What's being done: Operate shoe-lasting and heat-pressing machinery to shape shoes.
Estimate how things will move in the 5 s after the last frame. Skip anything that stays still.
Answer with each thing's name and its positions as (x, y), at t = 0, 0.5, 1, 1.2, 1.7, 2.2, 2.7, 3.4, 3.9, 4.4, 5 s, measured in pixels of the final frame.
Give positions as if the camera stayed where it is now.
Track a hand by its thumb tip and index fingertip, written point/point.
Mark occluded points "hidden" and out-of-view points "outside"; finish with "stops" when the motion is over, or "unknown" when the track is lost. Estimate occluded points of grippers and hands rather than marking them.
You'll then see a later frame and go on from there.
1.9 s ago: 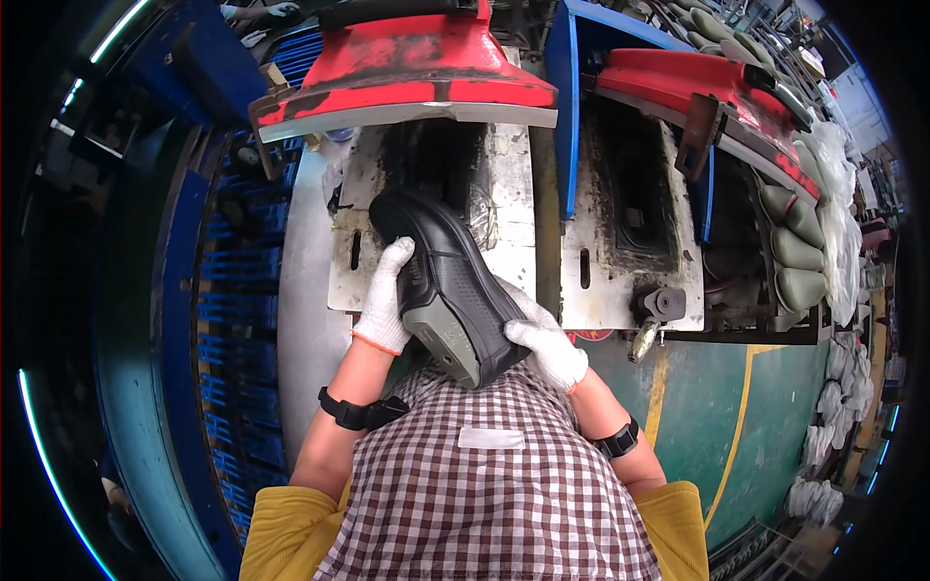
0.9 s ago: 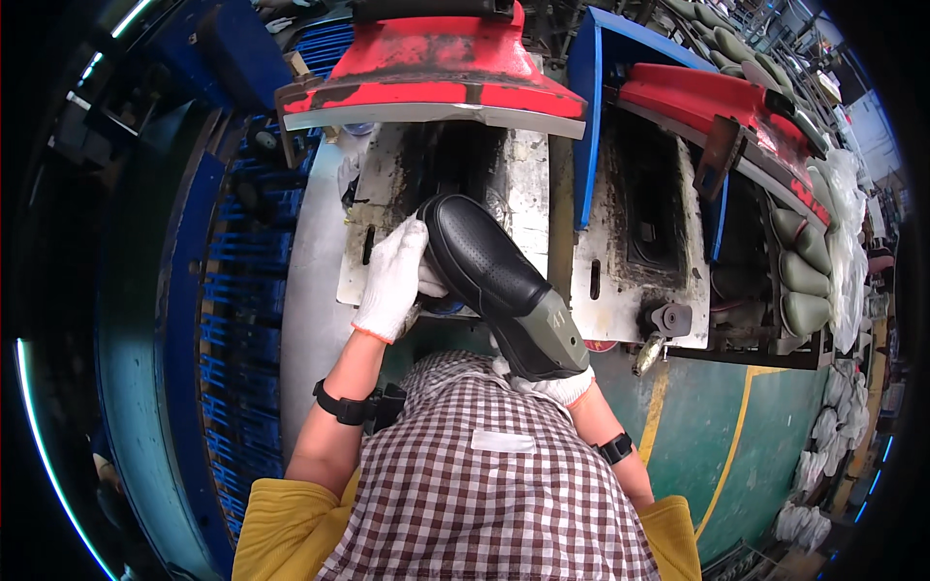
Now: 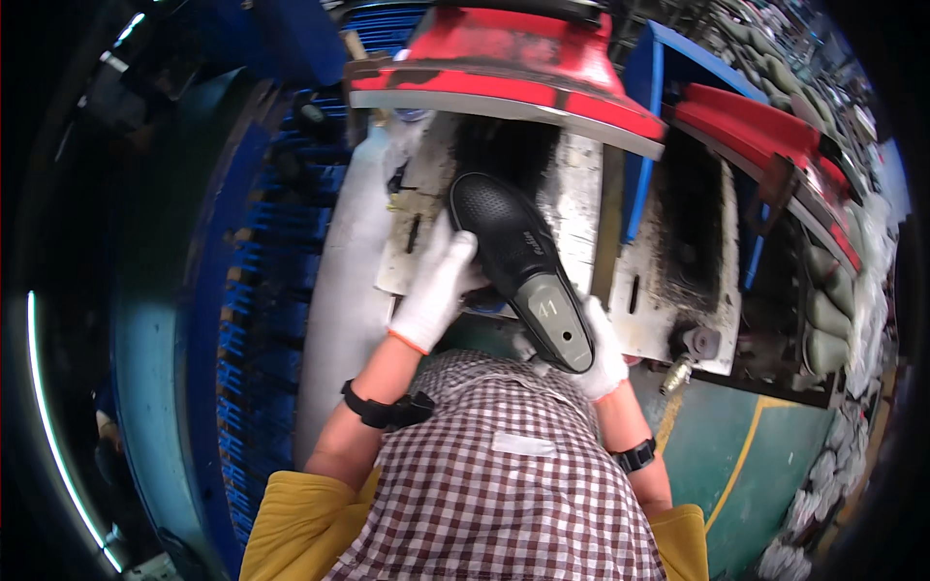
black shoe on green last: (520, 269) (371, 237) (296, 249) (281, 220) (282, 196) (282, 196) (282, 196) hidden hidden hidden hidden
left hand: (466, 232)/(464, 203) (349, 255)/(375, 240) (294, 231)/(294, 234) (283, 203)/(268, 202) (342, 268)/(332, 250) (415, 396)/(407, 395) (435, 421)/(428, 419) (374, 404)/(380, 401) (378, 405)/(386, 400) (375, 414)/(380, 409) (409, 363)/(415, 359)
right hand: (590, 295)/(542, 283) (427, 270)/(423, 234) (458, 265)/(462, 257) (464, 266)/(468, 257) (481, 285)/(475, 266) (532, 431)/(542, 421) (556, 440)/(559, 439) (455, 461)/(455, 464) (434, 465)/(447, 466) (452, 413)/(450, 414) (503, 365)/(499, 355)

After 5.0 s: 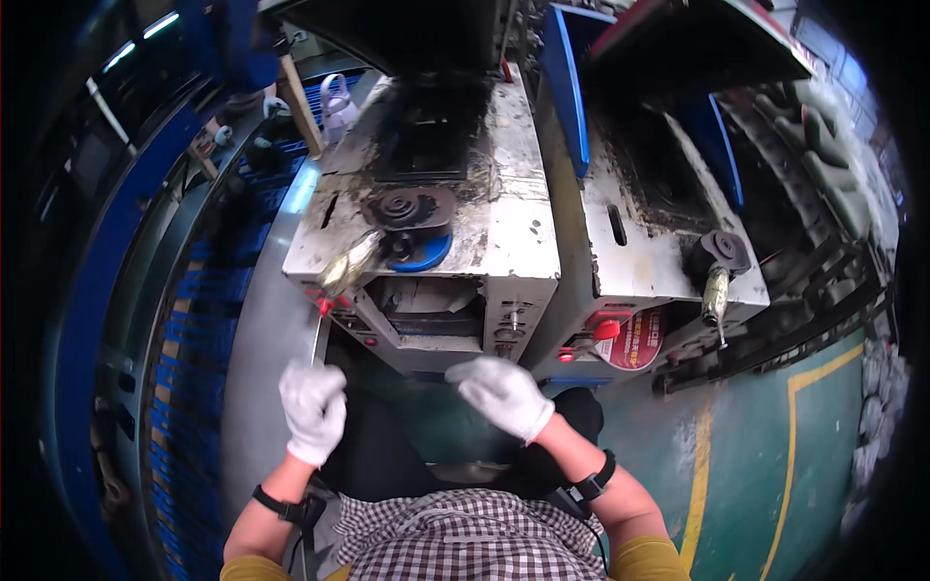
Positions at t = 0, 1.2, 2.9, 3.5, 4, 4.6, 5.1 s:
left hand: (330, 394)/(335, 384) (508, 148)/(506, 165) (508, 141)/(511, 157) stops
right hand: (465, 385)/(457, 374) (372, 226)/(371, 193) (374, 225)/(374, 190) stops

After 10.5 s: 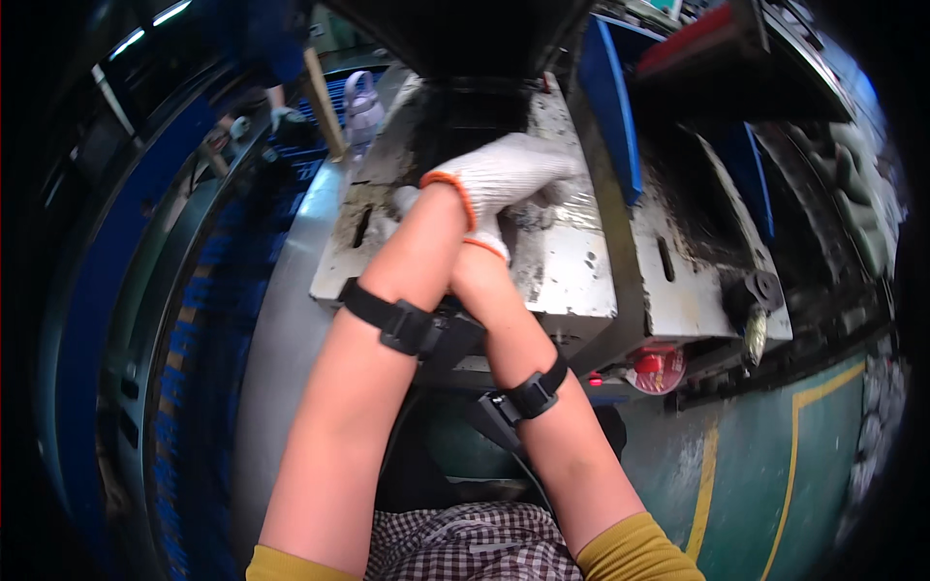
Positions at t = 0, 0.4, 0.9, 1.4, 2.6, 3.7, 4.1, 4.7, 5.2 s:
right hand: (405, 230)/(406, 193) (421, 206)/(431, 169) (404, 220)/(430, 173) (404, 220)/(425, 175) (412, 206)/(429, 168) (406, 219)/(430, 170) (408, 203)/(429, 165) (406, 216)/(428, 168) (396, 219)/(418, 176)

